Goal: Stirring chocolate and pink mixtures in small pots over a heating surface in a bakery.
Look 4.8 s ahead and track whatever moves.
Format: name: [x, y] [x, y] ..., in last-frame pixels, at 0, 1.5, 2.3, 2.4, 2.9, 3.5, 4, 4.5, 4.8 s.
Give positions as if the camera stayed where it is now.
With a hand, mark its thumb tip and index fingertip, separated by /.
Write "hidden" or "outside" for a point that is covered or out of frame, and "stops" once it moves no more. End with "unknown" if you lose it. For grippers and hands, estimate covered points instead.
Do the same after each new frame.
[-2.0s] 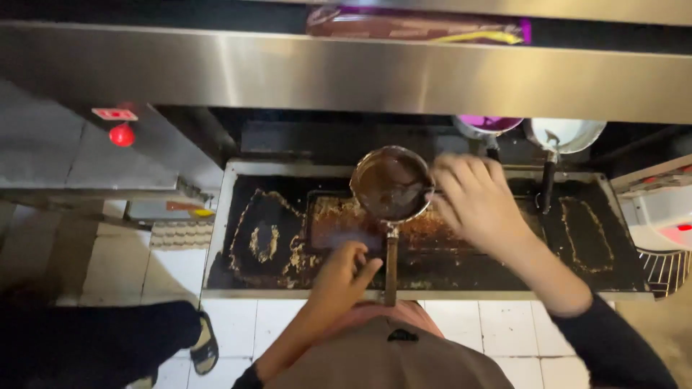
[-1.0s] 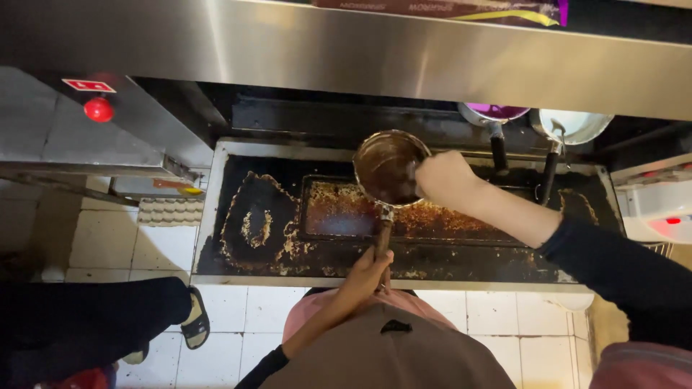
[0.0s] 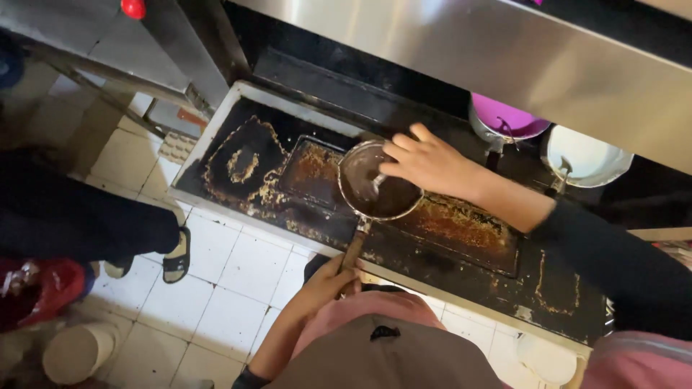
metal stirring spoon: [381, 178] [386, 202] [389, 179] [386, 192] [399, 171] [402, 173] [379, 148] [361, 198] [395, 178]
right hand: [406, 167]/[388, 171] [396, 201]/[406, 204] [394, 165]/[403, 164] [398, 177]/[405, 170] [401, 176]/[409, 175] [402, 180]/[415, 179] [393, 158]/[405, 155] [383, 206]/[384, 204] [411, 181]/[408, 181]

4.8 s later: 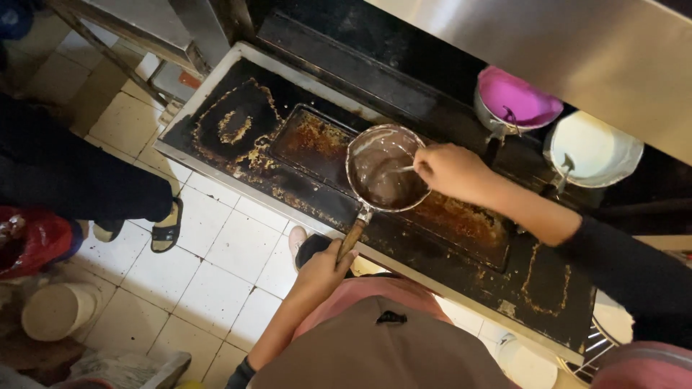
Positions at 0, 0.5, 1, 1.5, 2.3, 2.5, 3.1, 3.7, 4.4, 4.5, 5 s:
small chocolate saucepan with wooden handle: [388, 169] [389, 170] [397, 176] [389, 175] [393, 173] [394, 173] [398, 176] stops
metal stirring spoon: [405, 170] [395, 194] [432, 188] [387, 174] [405, 174] [414, 172] [413, 187] [430, 167] [417, 167] [399, 176] [434, 173]
right hand: [420, 175]/[418, 174] [410, 192]/[404, 195] [454, 183]/[447, 184] [407, 165]/[399, 163] [426, 170]/[422, 163] [428, 173]/[424, 167] [434, 183]/[423, 180] [435, 182]/[432, 175] [428, 172]/[426, 164] [417, 165]/[417, 163] [448, 169]/[449, 166]

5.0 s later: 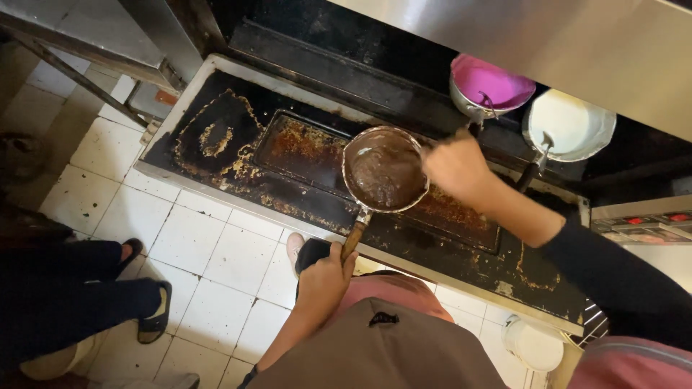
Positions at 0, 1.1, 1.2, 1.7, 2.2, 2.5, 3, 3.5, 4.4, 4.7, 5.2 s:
metal stirring spoon: [417, 162] [406, 185] [400, 176] [405, 177] [399, 186] [394, 184] [415, 178] [415, 178] [406, 189] [402, 169] [401, 174]
right hand: [431, 157]/[431, 153] [414, 179]/[423, 178] [414, 182]/[423, 182] [411, 184]/[420, 185] [410, 185]/[415, 185] [408, 190]/[409, 191] [441, 200]/[438, 189] [453, 191]/[445, 183] [421, 188]/[422, 189] [409, 161]/[411, 159] [405, 175]/[422, 167]

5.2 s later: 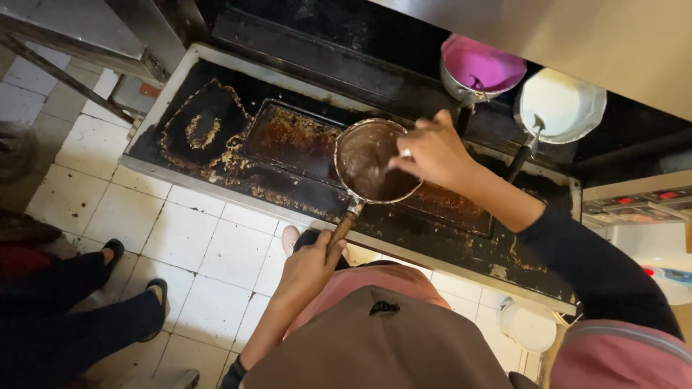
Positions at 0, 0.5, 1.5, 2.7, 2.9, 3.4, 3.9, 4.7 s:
metal stirring spoon: [395, 161] [382, 154] [383, 142] [394, 145] [389, 141] [384, 153] [411, 135] [361, 163]
right hand: [398, 162]/[415, 154] [388, 148]/[403, 142] [383, 157]/[389, 157] [384, 145]/[389, 143] [381, 148]/[385, 147] [388, 143]/[391, 143] [399, 137]/[402, 136] [362, 152]/[364, 154]

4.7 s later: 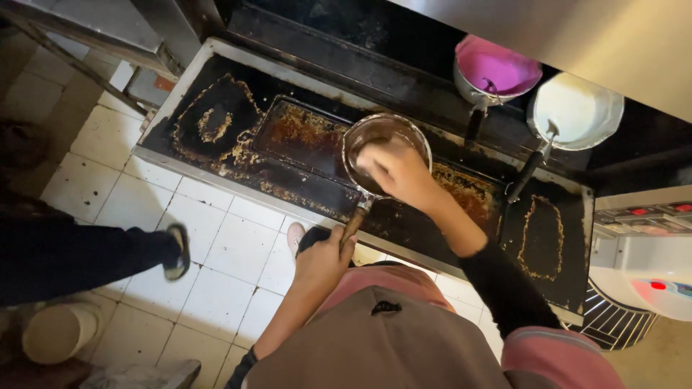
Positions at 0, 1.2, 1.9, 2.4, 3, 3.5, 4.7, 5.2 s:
metal stirring spoon: [371, 161] [377, 153] [385, 160] [410, 178] [433, 160] [390, 133] [413, 151] [405, 149]
right hand: [373, 150]/[374, 153] [381, 150]/[376, 146] [395, 168]/[391, 166] [420, 161]/[407, 171] [430, 143]/[428, 151] [384, 106]/[391, 108] [418, 148]/[411, 146] [409, 150]/[403, 155]

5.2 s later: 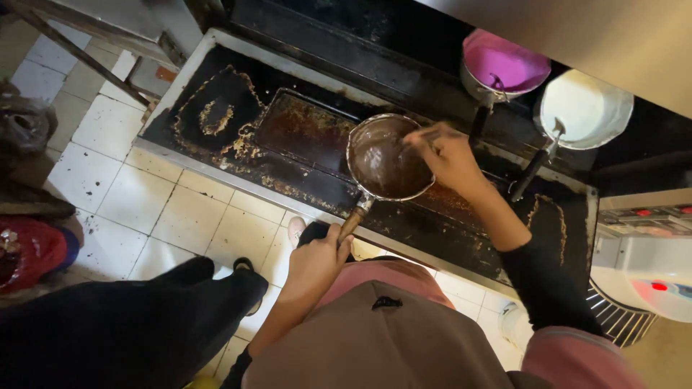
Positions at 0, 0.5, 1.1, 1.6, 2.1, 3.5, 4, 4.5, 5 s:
metal stirring spoon: [409, 146] [412, 158] [417, 148] [407, 146] [402, 133] [407, 162] [401, 168] [415, 173] [417, 179]
left hand: [351, 239]/[339, 233] [350, 238]/[338, 235] [347, 235]/[336, 231] [363, 245]/[362, 248] [331, 239]/[333, 236] [326, 238]/[328, 228] [328, 235]/[331, 225] [329, 242]/[326, 230] [330, 243]/[326, 229]
right hand: [413, 147]/[407, 151] [418, 151]/[413, 153] [413, 150]/[410, 153] [406, 142]/[401, 144] [412, 148]/[404, 135] [409, 156]/[408, 149] [406, 164]/[403, 159] [425, 165]/[421, 164] [429, 172]/[423, 169]

